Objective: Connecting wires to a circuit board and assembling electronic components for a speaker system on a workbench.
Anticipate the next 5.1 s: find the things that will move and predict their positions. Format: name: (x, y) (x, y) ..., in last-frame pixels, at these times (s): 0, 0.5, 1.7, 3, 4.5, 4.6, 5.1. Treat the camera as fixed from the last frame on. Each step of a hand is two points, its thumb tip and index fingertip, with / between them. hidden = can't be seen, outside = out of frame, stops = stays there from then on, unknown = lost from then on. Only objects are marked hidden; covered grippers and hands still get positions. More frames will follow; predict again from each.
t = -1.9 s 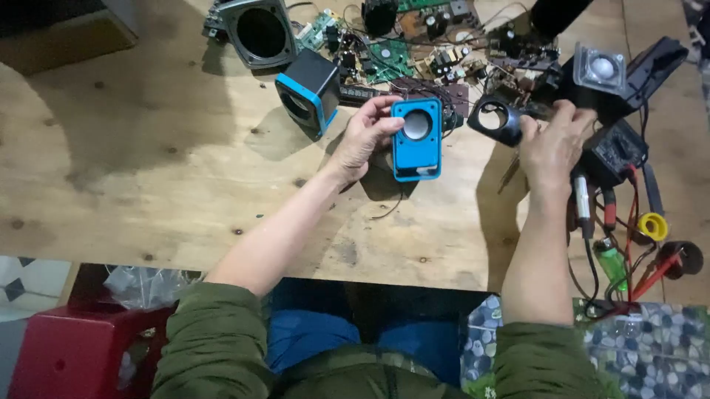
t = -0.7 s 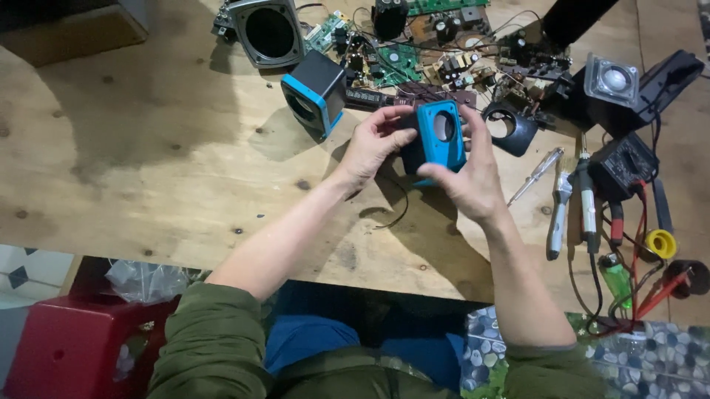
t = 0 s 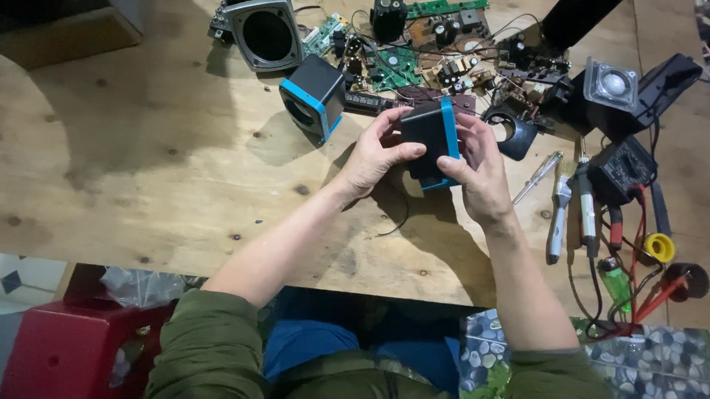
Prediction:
black speaker box with blue frame: (430, 142) (430, 140) (408, 151) (412, 143) (429, 148) stops
black speaker faceplate with round hole: (511, 132) (511, 132) (511, 132) (502, 133) (455, 141) stops
left hand: (424, 151)/(411, 108) (421, 152)/(412, 105) (402, 138)/(411, 112) (399, 124)/(416, 120) (439, 170)/(427, 113) stops
right hand: (437, 159)/(463, 114) (434, 163)/(464, 112) (471, 139)/(480, 108) (485, 152)/(524, 132) (434, 151)/(472, 123) (434, 152)/(474, 123) (430, 155)/(467, 127)

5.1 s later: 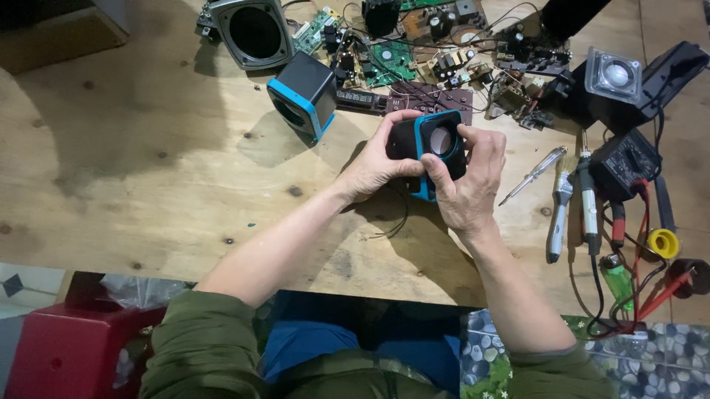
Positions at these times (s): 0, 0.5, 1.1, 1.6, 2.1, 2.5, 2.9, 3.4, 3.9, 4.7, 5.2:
black speaker box with blue frame: (422, 150) (423, 150) (415, 149) (417, 151) (417, 146) (414, 135) (405, 141) (398, 139) (396, 142) (388, 145) (387, 158)
black speaker faceplate with round hole: (444, 146) (444, 147) (416, 152) (418, 153) (418, 148) (403, 154) (392, 157) (377, 144) hidden hidden hidden
left hand: (433, 174)/(422, 111) (431, 176)/(421, 113) (407, 141)/(409, 113) (410, 147)/(410, 111) (421, 175)/(409, 100) (412, 170)/(404, 84) (407, 165)/(406, 85) (376, 120)/(395, 94) (400, 125)/(383, 96) (386, 133)/(387, 107) (388, 142)/(395, 124)
right hand: (422, 156)/(460, 126) (426, 155)/(465, 129) (460, 139)/(458, 118) (425, 164)/(442, 124) (425, 167)/(457, 114) (406, 180)/(448, 111) (397, 188)/(441, 113) (420, 180)/(441, 120) (394, 184)/(424, 130) (447, 151)/(452, 145) (488, 134)/(491, 117)

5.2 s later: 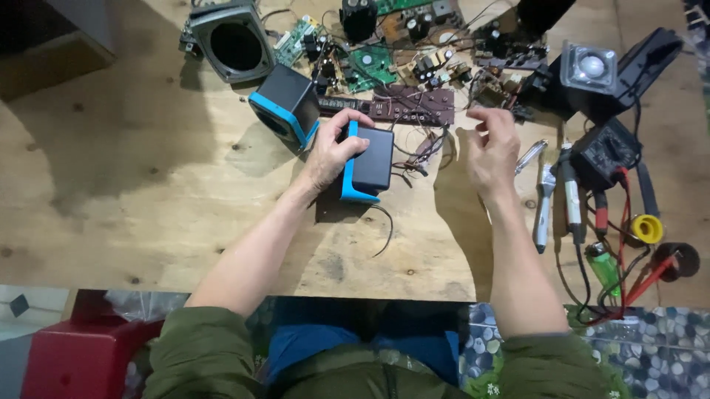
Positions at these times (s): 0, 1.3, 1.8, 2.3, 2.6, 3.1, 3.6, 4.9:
black speaker box with blue frame: (367, 162) (366, 147) (366, 149) (370, 151) stops
small green circuit board with wires: (425, 152) (425, 152) (426, 149) (431, 143) (430, 144) (428, 149) (428, 141) (431, 127)
thin black looped cable: (415, 139) (418, 117) (418, 119) (427, 108) (421, 107) (422, 115) (416, 103) (415, 98)
left hand: (367, 147)/(374, 129) (360, 113)/(370, 110) stops
right hand: (468, 132)/(469, 116) (435, 124)/(432, 115) (434, 122)/(441, 130) (457, 109)/(452, 113) (451, 113)/(447, 119) (452, 126)/(449, 126) (442, 115)/(433, 99) (431, 140)/(433, 81)

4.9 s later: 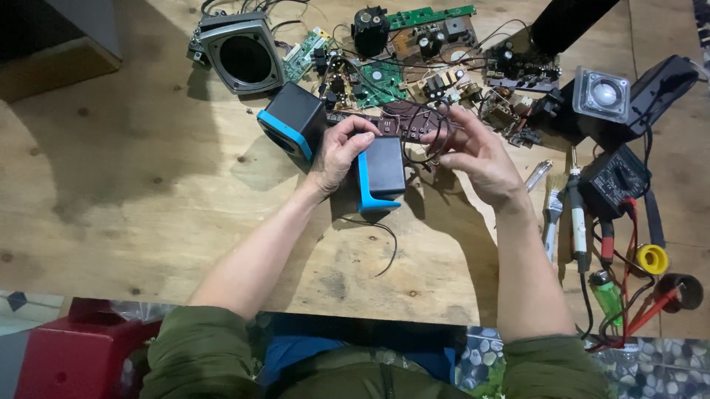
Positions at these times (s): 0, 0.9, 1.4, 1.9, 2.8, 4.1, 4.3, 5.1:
black speaker box with blue frame: (380, 171) (382, 170) (382, 170) (381, 170) (381, 171) (401, 169) stops
thin black looped cable: (428, 131) (425, 127) (428, 126) (427, 125) (431, 121) (440, 118) (437, 116) (432, 117)
left hand: (372, 133)/(378, 131) (371, 134)/(377, 130) (371, 134)/(377, 131) (371, 134)/(377, 131) (372, 134)/(378, 132) (421, 82)/(427, 82) (416, 79)/(422, 79) (421, 88)/(421, 92)
right hand: (440, 164)/(445, 105) (446, 146)/(447, 113) (452, 145)/(449, 99) (451, 133)/(463, 95) (461, 133)/(484, 85) (474, 127)/(483, 107) (473, 126)/(480, 109) (460, 134)/(471, 113)

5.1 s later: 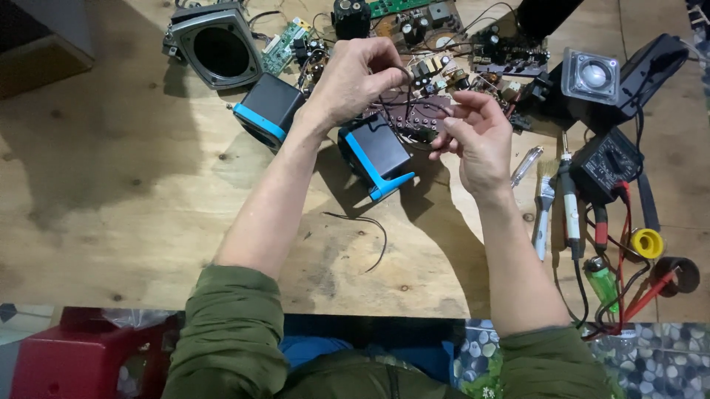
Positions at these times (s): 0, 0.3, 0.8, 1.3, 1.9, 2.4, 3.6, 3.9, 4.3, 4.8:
small green circuit board with wires: (419, 132) (421, 134) (426, 129) (432, 129) (431, 128) (433, 116) (415, 91) (415, 103) (424, 119) (425, 134)
thin black looped cable: (414, 104) (413, 108) (411, 109) (416, 107) (419, 105) (449, 109) (445, 112) (444, 114) (444, 119) (440, 129)
left hand: (400, 73)/(401, 77) (402, 78)/(403, 81) (393, 77)/(400, 80) (388, 72)/(405, 76) (401, 71)/(402, 69) (432, 134)/(432, 115) (422, 94)/(420, 75) (420, 104)/(424, 93) (426, 112)/(428, 116) (427, 133)/(432, 115)
right hand: (444, 120)/(454, 98) (446, 132)/(448, 111) (450, 122)/(450, 109) (461, 113)/(470, 95) (461, 113)/(471, 96) (460, 110)/(473, 91) (461, 122)/(461, 104) (462, 122)/(459, 105) (449, 112)/(444, 113) (432, 122)/(436, 117)

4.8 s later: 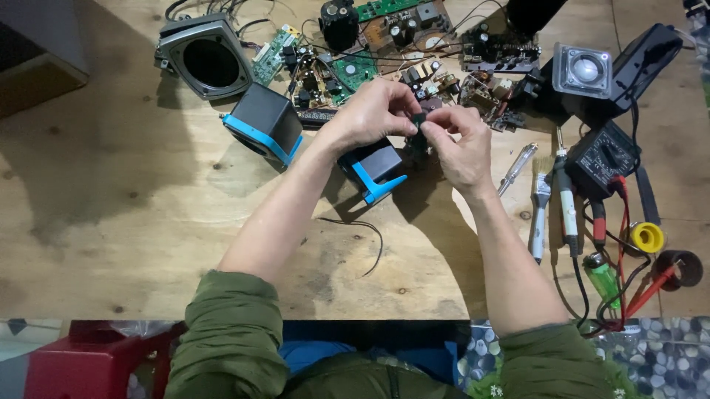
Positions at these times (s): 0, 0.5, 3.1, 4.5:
thin black looped cable: (430, 131) (422, 110) (416, 112) (416, 105)
left hand: (417, 135)/(421, 117) (361, 39)/(362, 37) unknown
right hand: (422, 124)/(425, 119) (442, 112)/(441, 121) (440, 125)/(434, 114) (440, 123)/(439, 113)

